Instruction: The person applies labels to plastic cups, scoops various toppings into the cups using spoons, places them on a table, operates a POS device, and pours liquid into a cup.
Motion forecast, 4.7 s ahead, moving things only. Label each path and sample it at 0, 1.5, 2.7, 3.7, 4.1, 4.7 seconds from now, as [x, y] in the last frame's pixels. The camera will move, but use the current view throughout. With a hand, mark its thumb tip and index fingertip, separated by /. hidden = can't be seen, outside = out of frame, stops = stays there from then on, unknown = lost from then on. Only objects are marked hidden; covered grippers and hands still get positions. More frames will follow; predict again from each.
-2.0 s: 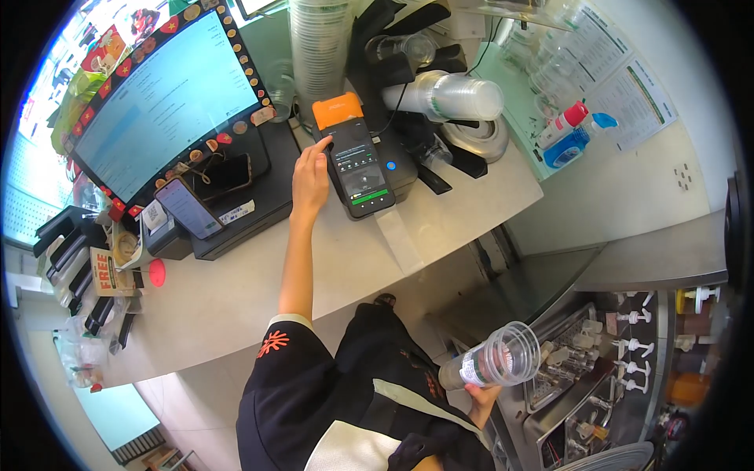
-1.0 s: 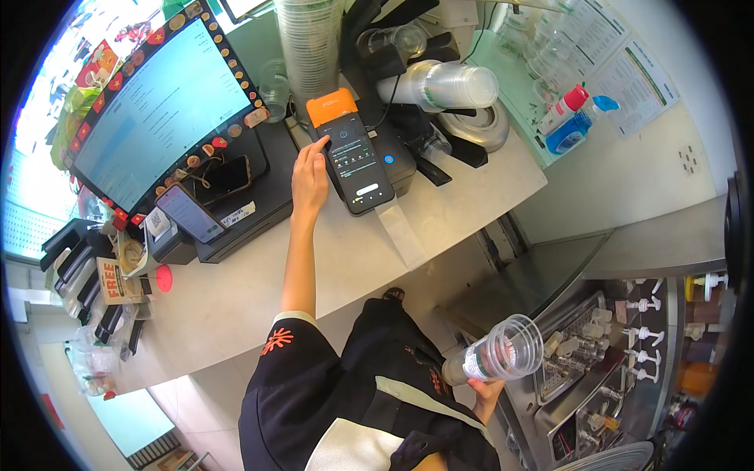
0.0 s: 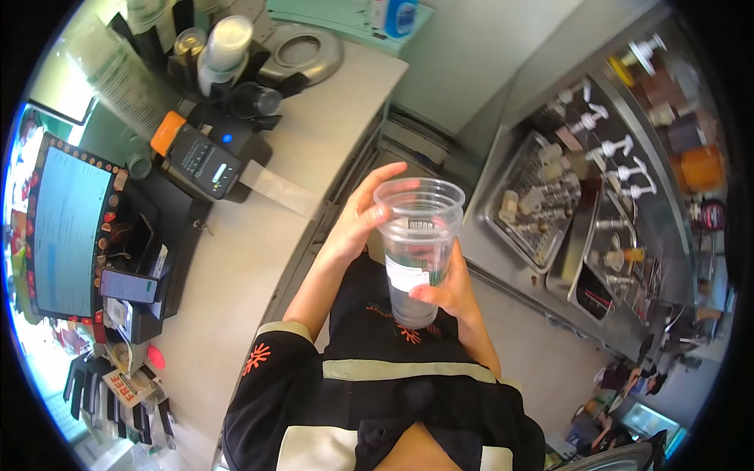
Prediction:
stack of clear plastic cups: [417, 250] [604, 340] [653, 317] [667, 306] [629, 304] [658, 298]
red-handled metal spoon: hidden hidden [624, 277] [621, 286] [639, 297] [635, 279]
left hand: [386, 211]/[398, 162] [623, 330]/[616, 291] [668, 308]/[659, 281] [674, 304]/[665, 284] [632, 306]/[634, 286] [662, 302]/[656, 280]
right hand: [415, 292]/[436, 220] [600, 371]/[589, 328] [630, 278]/[631, 277] [632, 288]/[631, 287] [648, 304]/[650, 302] [649, 286]/[654, 286]

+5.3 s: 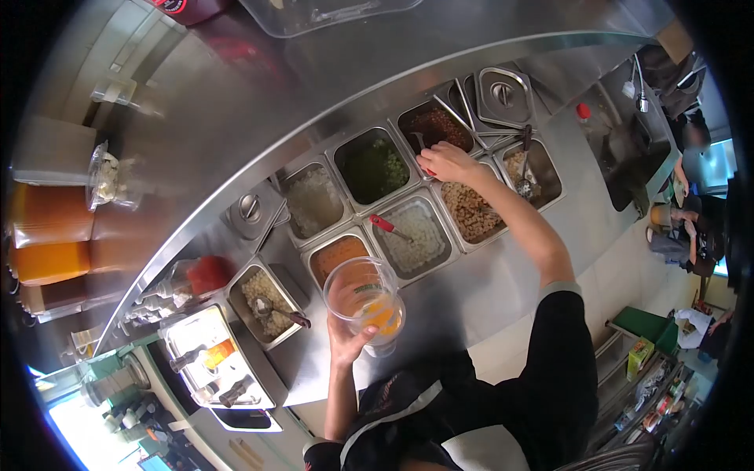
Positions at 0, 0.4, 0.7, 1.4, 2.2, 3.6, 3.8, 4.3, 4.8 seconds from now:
stack of clear plastic cups: [366, 305] [374, 304] [375, 307] [371, 302] [367, 284] [250, 433] outside outside outside
red-handled metal spoon: [425, 154] [443, 174] [453, 159] [446, 170] [460, 160] [406, 183] [406, 183] hidden hidden
orange syrup squeeze bottle: [53, 261] [53, 261] [53, 261] [53, 261] [53, 261] [53, 261] [53, 261] [44, 258] [140, 398]
left hand: [377, 329]/[338, 277] [384, 325]/[348, 274] [385, 327]/[347, 276] [373, 319]/[341, 269] [351, 287]/[332, 249] [207, 455]/[215, 351] outside outside outside/[173, 459]
right hand: [429, 166]/[429, 162] [449, 178]/[448, 176] [463, 163]/[457, 158] [448, 175]/[450, 173] [480, 156]/[473, 159] [362, 221]/[365, 192] [208, 324]/[191, 308] [50, 288]/[28, 276] [158, 432]/[116, 420]

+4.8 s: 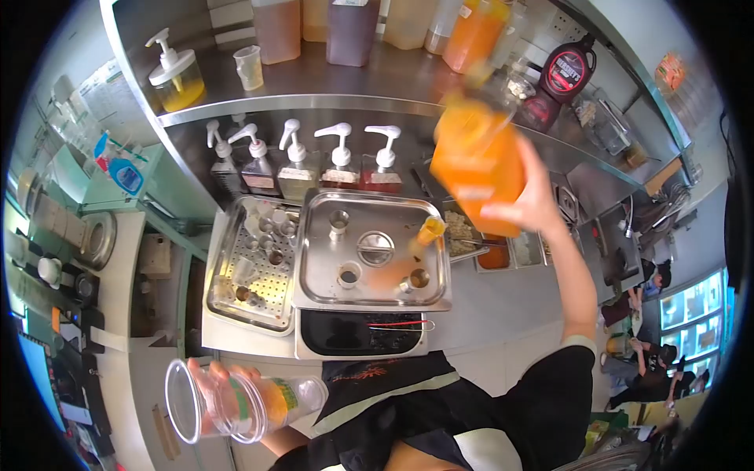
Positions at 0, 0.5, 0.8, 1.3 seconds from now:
stack of clear plastic cups: [245, 402] [263, 399] [268, 407] [277, 413]
orange syrup squeeze bottle: [478, 165] [507, 203] [507, 205] [486, 236]
left hand: [208, 431]/[191, 356] [216, 431]/[209, 348] [223, 437]/[212, 359] [236, 448]/[215, 368]
right hand: [491, 201]/[502, 132] [501, 213]/[480, 195] [500, 214]/[482, 198] [495, 256]/[498, 208]

